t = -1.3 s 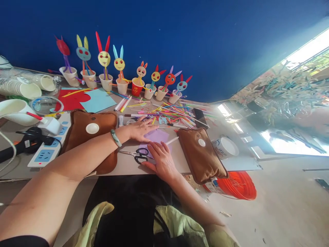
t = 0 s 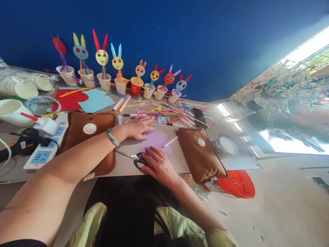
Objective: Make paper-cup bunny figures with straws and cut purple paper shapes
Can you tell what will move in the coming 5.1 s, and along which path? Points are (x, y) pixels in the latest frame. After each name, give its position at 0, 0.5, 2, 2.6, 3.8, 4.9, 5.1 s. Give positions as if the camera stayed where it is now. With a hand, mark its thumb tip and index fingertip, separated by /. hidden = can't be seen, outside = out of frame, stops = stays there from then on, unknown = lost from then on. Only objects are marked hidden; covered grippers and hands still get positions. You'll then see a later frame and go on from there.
left hand: (147, 138)/(153, 131) (147, 141)/(150, 138) (147, 142)/(148, 139) (147, 142)/(148, 138) (147, 141)/(148, 137) (147, 124)/(146, 127) (147, 122)/(146, 126)
right hand: (142, 167)/(142, 155) (144, 168)/(143, 157) (146, 160)/(139, 159) (142, 162)/(140, 161) (145, 163)/(143, 162) (153, 162)/(150, 162) (153, 161)/(150, 161)

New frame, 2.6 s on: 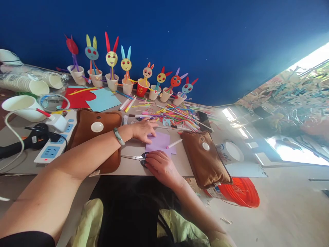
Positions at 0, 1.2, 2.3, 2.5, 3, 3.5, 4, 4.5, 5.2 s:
left hand: (151, 143)/(152, 140) (151, 142)/(152, 138) (152, 125)/(151, 129) (152, 123)/(151, 127) (151, 123)/(150, 126) (154, 125)/(149, 126) (152, 121)/(154, 122) stops
right hand: (146, 163)/(144, 161) (149, 164)/(147, 163) (157, 163)/(154, 163) (157, 163)/(154, 162) (156, 163)/(153, 162) (154, 163)/(150, 162) stops

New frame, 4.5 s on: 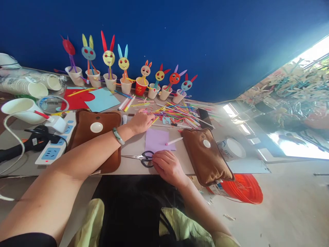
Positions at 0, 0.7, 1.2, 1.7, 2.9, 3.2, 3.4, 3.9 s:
white marker with pink cap: (174, 141) (174, 141) (174, 141) (174, 141) (170, 142) (167, 142) (160, 141) (155, 124)
left hand: (151, 120)/(153, 121) (152, 118)/(154, 120) (149, 118)/(155, 117) (149, 119)/(155, 118) (153, 129)/(153, 129) (151, 121)/(151, 124) (155, 120)/(149, 124) (157, 131)/(147, 130)
right hand: (154, 161)/(150, 161) (152, 162)/(150, 162) (153, 162)/(150, 162) (153, 162)/(150, 162) (171, 144)/(170, 142) (165, 147)/(164, 149) (157, 151)/(155, 151) (145, 136)/(148, 136)

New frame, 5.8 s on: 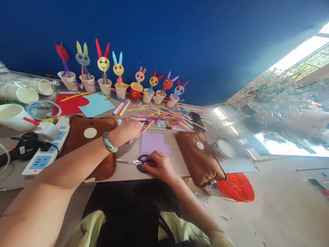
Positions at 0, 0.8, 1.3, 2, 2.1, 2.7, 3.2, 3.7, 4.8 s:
white marker with pink cap: (132, 140) hidden hidden hidden hidden (126, 137) stops
left hand: (138, 130)/(136, 129) (135, 133)/(136, 135) (133, 132)/(134, 135) (144, 146)/(143, 145) (144, 146)/(143, 145) (144, 129)/(144, 131) (144, 123)/(143, 126) stops
right hand: (142, 164)/(147, 161) (142, 164)/(147, 161) (142, 164)/(147, 162) (142, 164)/(147, 161) (143, 164)/(147, 162) (172, 145)/(174, 151) (124, 200)/(137, 195) (151, 156)/(151, 151) (164, 123)/(163, 123)

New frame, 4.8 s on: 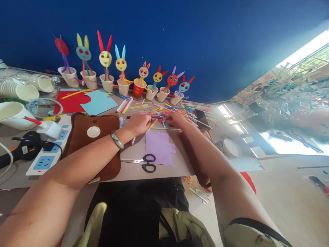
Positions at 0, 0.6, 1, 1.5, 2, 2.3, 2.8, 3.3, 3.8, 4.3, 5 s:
small light-blue paper scrap: (165, 122) (164, 111) (152, 106) (153, 106) (148, 105) (149, 105) (153, 107) (151, 111) (154, 115) hidden hidden
short purple straw: (159, 118) (165, 116) (146, 128) (146, 128) (146, 128) (146, 128) (146, 128) (146, 128) (146, 128) (146, 128) hidden
left hand: (149, 122)/(148, 125) (154, 120)/(155, 114) (151, 109)/(152, 110) (144, 113)/(143, 103) (143, 105)/(144, 106) (144, 104)/(144, 105) (147, 103)/(145, 107) (153, 112)/(150, 113) (156, 112)/(150, 115) (155, 104)/(154, 98) (151, 156)/(153, 156)
right hand: (167, 121)/(167, 121) (163, 110)/(164, 111) (149, 110)/(150, 109) (153, 105)/(157, 102) (150, 108)/(152, 105) (158, 100)/(157, 103) (157, 106)/(158, 109) (156, 118)/(155, 121) (159, 118)/(156, 121) (173, 152)/(169, 152) (166, 168)/(161, 163)

